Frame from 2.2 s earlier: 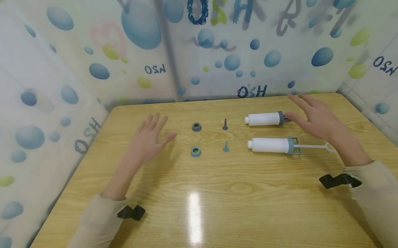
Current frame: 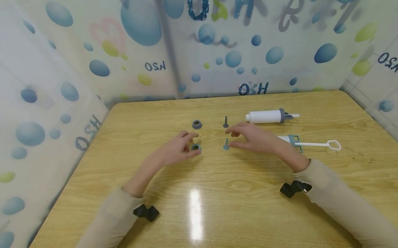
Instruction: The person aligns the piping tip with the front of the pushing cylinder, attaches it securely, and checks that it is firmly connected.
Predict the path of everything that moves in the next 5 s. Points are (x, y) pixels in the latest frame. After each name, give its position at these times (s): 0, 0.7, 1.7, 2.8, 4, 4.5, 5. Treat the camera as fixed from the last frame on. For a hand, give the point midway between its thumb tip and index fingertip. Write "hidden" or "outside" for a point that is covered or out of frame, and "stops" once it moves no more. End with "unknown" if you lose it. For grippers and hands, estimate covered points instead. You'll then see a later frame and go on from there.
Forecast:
light blue coupler ring: (196, 148) (197, 149) (206, 136) (214, 133) (215, 133) (215, 132) (217, 134)
light blue piping tip: (226, 145) (226, 146) (227, 133) (226, 134) (220, 133) (218, 132) (213, 134)
left hand: (196, 144) (197, 151) (204, 138) (211, 136) stops

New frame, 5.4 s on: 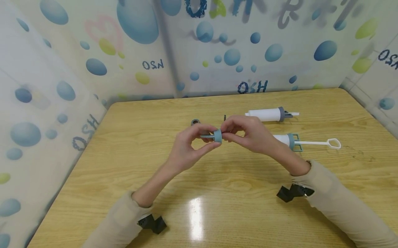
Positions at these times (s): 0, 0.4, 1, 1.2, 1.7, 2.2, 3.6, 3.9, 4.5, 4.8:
right hand: (219, 135) (219, 134) (219, 137) (219, 137) (219, 135) (227, 135) (263, 138) (267, 140) (268, 143) (267, 140)

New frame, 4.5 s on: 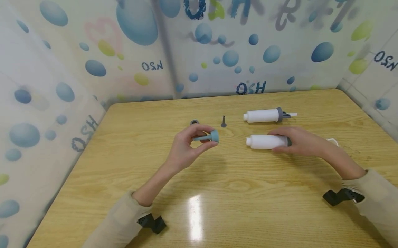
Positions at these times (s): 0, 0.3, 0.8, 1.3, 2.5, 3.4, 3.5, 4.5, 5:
white pushing cylinder with light blue cap: (271, 142) (269, 139) (265, 133) (258, 133) (248, 134) (250, 135) (249, 135) (249, 132) (248, 131)
right hand: (266, 144) (265, 140) (261, 136) (255, 137) (244, 139) stops

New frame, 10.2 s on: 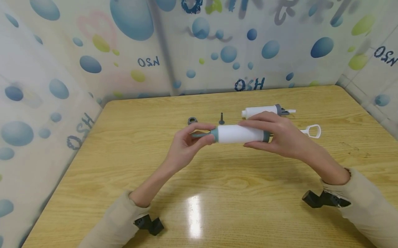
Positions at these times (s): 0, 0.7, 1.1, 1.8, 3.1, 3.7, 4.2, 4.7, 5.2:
light blue coupler ring: (215, 134) (214, 134) (214, 134) (212, 136) (214, 138) (213, 146) (212, 146) stops
light blue piping tip: (201, 135) (201, 136) (202, 136) (200, 138) (202, 140) (203, 148) (202, 147) stops
white pushing cylinder with light blue cap: (244, 134) (244, 134) (244, 134) (242, 136) (242, 139) (238, 146) (236, 148) (233, 144) (233, 143)
left hand: (209, 134) (210, 134) (211, 135) (212, 137) (214, 140) (213, 148) (211, 148) (206, 147) (205, 145)
right hand: (241, 135) (241, 136) (241, 136) (239, 138) (237, 141) (235, 146) (239, 149) (242, 146) (241, 144)

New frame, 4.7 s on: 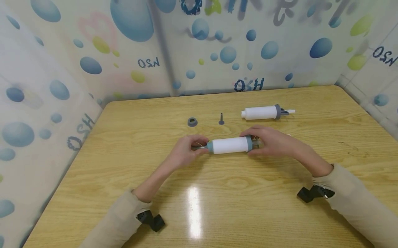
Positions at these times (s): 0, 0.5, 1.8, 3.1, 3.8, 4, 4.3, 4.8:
dark gray coupler ring: (192, 122) (192, 122) (192, 122) (192, 122) (192, 124) (192, 124) (196, 122) (201, 118)
left hand: (206, 147) (205, 146) (185, 129) (189, 119) (191, 123) (191, 124) (194, 122) (199, 119)
right hand: (241, 146) (241, 145) (243, 125) (222, 116) (217, 119) (217, 120) (218, 116) (219, 115)

